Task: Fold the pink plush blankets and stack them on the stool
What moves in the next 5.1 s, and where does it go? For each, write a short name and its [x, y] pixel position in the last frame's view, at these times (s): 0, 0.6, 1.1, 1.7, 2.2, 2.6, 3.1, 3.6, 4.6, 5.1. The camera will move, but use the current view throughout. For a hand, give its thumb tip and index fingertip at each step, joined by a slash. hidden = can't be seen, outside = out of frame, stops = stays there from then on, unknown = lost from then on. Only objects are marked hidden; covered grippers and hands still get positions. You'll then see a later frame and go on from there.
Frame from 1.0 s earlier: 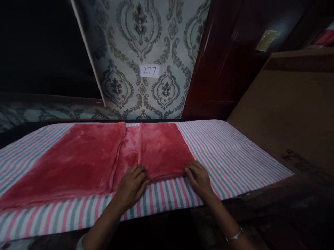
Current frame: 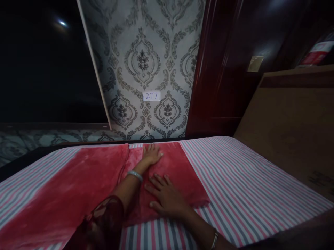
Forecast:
pink plush blanket: [120, 182] [121, 179] [120, 184] [127, 182] [128, 185] [124, 188] [123, 187] [128, 187] [126, 184] [126, 183]
left hand: [163, 154]/[159, 148] [160, 154]/[156, 147] [166, 171]/[163, 160] [150, 184]/[152, 171] [120, 202]/[115, 184] [107, 225]/[108, 201] [98, 224]/[105, 213] [106, 226]/[112, 219] [117, 220]/[119, 198] [117, 220]/[119, 198]
right hand: [148, 207]/[144, 186] [149, 206]/[144, 188] [174, 183]/[170, 176] [179, 188]/[176, 179] [150, 216]/[147, 195] [139, 185]/[137, 174] [125, 159]/[129, 151] [123, 153]/[124, 147] [134, 179]/[137, 164] [141, 175]/[141, 167]

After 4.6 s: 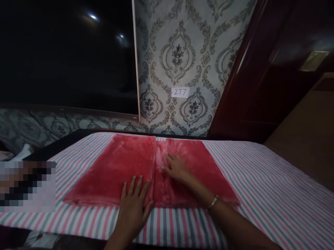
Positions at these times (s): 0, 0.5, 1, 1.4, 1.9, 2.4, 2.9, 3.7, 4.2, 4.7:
pink plush blanket: [154, 170] [154, 169] [154, 170] [155, 171] [156, 173] [156, 173] [154, 176] [156, 174] [157, 173] [192, 172]
left hand: [149, 199]/[150, 181] [149, 198]/[150, 181] [148, 197]/[149, 182] [165, 154]/[165, 155] [169, 142]/[166, 136] [174, 143]/[173, 135] [176, 149]/[173, 143] unknown
right hand: [162, 167]/[163, 154] [168, 165]/[166, 158] [163, 173]/[160, 161] [163, 192]/[161, 176] [163, 192]/[160, 176] [169, 181]/[166, 166] [165, 193]/[162, 174] [165, 190]/[162, 174] [157, 164]/[155, 154] [213, 149]/[193, 151]

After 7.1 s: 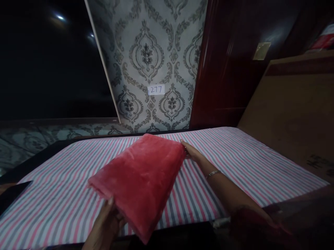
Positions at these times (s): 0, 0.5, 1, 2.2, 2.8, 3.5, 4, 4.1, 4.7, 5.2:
pink plush blanket: [141, 179] [147, 158] [159, 170] [159, 171] [158, 171] [158, 172] [158, 174] [158, 174] stops
left hand: [115, 195]/[121, 191] [113, 155]/[114, 152] [126, 167]/[125, 162] [118, 181]/[119, 180] [122, 177]/[122, 179] [132, 147]/[130, 153] [135, 144]/[133, 144] [133, 144]/[131, 144] [131, 148]/[128, 149] [126, 174]/[120, 166]
right hand: [178, 141]/[178, 145] [187, 129]/[186, 127] [203, 175]/[198, 170] [197, 172]/[197, 173] [195, 171]/[195, 169] [185, 145]/[188, 143] [181, 143]/[183, 143] [183, 143]/[184, 144] [189, 147]/[191, 144] [196, 167]/[196, 160]

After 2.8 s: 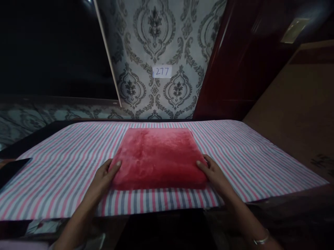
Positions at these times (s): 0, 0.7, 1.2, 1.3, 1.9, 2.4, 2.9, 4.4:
left hand: [122, 161]/[121, 163] [132, 132]/[130, 138] [134, 129]/[133, 129] [132, 130]/[131, 130] [131, 133]/[128, 134] [125, 159]/[119, 150] [114, 170]/[112, 154] [129, 160]/[122, 166]
right hand: [197, 160]/[196, 158] [188, 134]/[190, 133] [182, 132]/[185, 132] [185, 132]/[185, 133] [191, 137]/[193, 133] [197, 157]/[197, 150] [202, 165]/[200, 153] [194, 164]/[194, 158]

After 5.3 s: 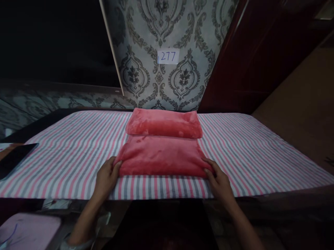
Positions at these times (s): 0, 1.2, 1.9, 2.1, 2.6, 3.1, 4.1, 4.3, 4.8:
left hand: [120, 160]/[120, 164] [131, 136]/[131, 141] [130, 134]/[129, 136] [131, 141]/[127, 146] [120, 167]/[121, 164] [151, 158]/[150, 143] [149, 154]/[146, 145] [149, 152]/[147, 145] [143, 134]/[145, 133]
right hand: [205, 167]/[202, 158] [190, 137]/[189, 135] [192, 137]/[192, 137] [196, 144]/[195, 145] [203, 168]/[201, 168] [170, 160]/[168, 145] [165, 137]/[159, 124] [167, 126]/[161, 115] [165, 122]/[162, 113]

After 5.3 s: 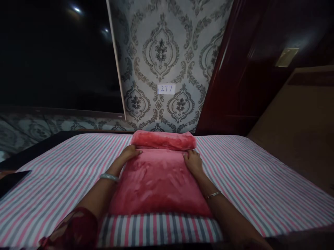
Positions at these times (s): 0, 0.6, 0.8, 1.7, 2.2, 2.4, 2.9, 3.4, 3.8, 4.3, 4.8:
right hand: [185, 154]/[186, 153] [191, 155]/[189, 153] [191, 153]/[192, 151] [194, 161]/[197, 153] [182, 183]/[185, 169] [184, 182]/[185, 169] [187, 205]/[171, 191] [194, 211]/[188, 191] [177, 181]/[173, 168] [176, 169]/[177, 158] [188, 154]/[186, 148]

